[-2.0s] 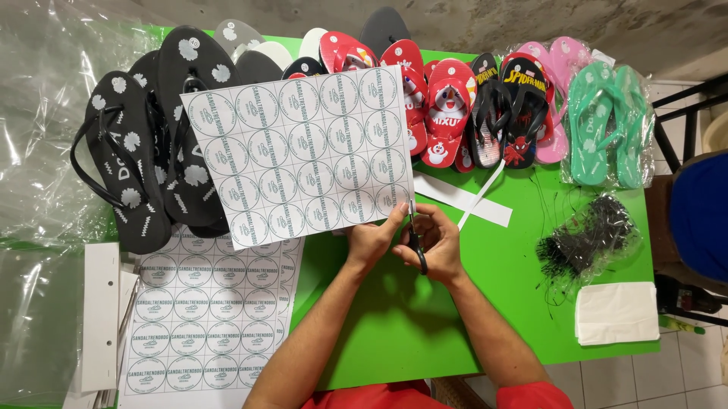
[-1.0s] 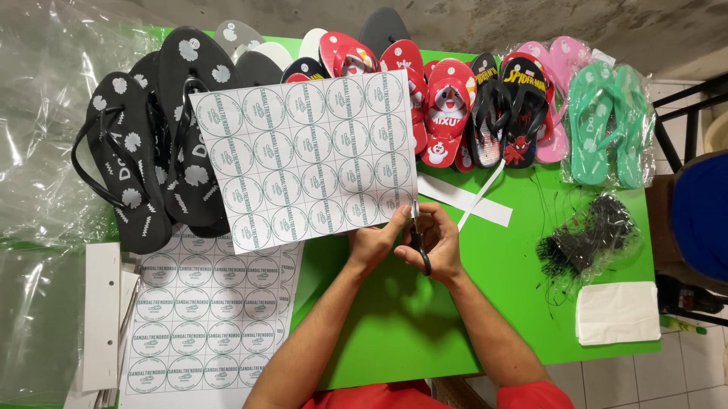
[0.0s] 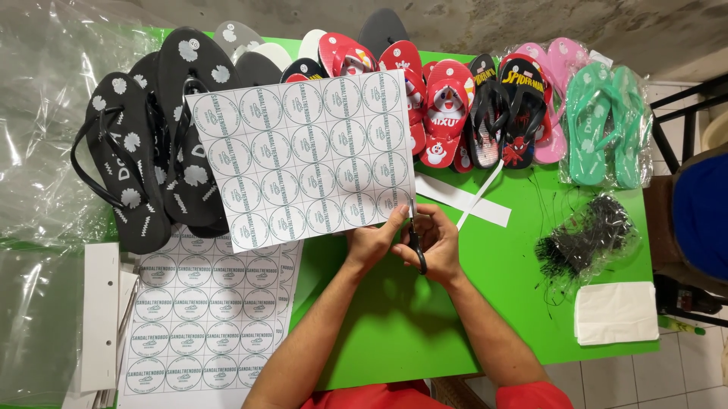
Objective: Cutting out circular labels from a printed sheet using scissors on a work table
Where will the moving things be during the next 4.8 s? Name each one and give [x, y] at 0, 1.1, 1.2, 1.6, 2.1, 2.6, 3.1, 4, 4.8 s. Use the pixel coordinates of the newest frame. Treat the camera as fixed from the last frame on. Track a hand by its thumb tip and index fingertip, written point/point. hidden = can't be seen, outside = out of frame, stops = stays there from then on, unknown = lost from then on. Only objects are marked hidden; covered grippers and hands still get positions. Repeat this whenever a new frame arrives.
left hand: [410, 196]/[401, 200] [408, 198]/[402, 195] [411, 200]/[401, 196] [411, 201]/[404, 199] [412, 200]/[406, 199] [408, 201]/[403, 199] [406, 200]/[400, 200] [412, 210]/[408, 210] [411, 208]/[406, 207]

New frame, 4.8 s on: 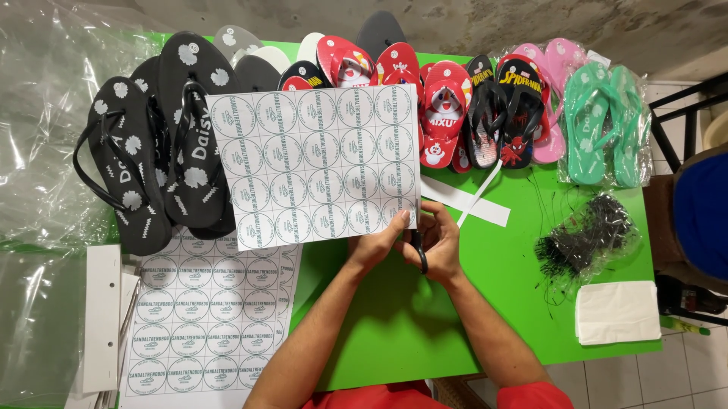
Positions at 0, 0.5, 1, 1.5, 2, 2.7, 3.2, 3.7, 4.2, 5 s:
left hand: [408, 208]/[404, 207] [406, 208]/[401, 207] [403, 208]/[400, 206] [401, 207]/[398, 205] [398, 207]/[396, 204] [397, 207]/[396, 202] [394, 206]/[393, 201] stops

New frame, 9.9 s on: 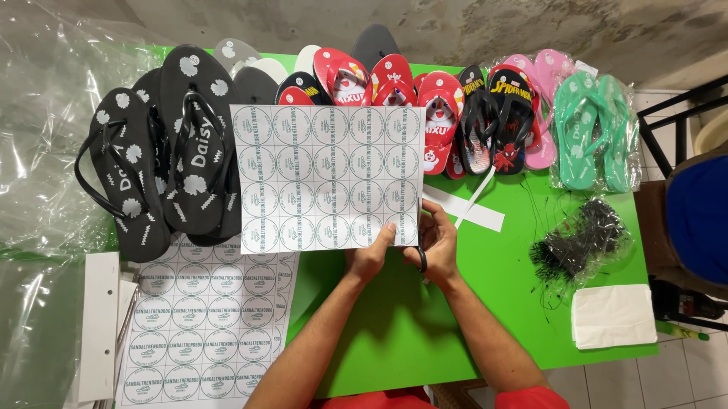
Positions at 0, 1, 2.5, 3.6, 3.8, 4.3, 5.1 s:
left hand: [390, 221]/[383, 201] [388, 228]/[383, 208] [393, 236]/[389, 222] [392, 236]/[389, 224] [392, 239]/[389, 228] [395, 235]/[394, 240] [398, 237]/[396, 248]

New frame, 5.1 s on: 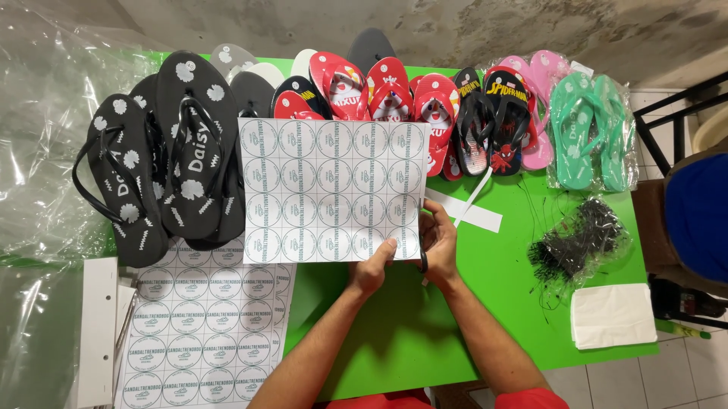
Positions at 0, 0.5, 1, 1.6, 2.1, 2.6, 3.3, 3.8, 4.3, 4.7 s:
left hand: [395, 240]/[394, 251] [396, 240]/[395, 252] [396, 240]/[394, 253] [397, 242]/[395, 259] [398, 242]/[395, 258] [398, 245]/[396, 262] [398, 243]/[395, 262] [398, 243]/[396, 261] [399, 246]/[398, 266] [400, 246]/[397, 267]

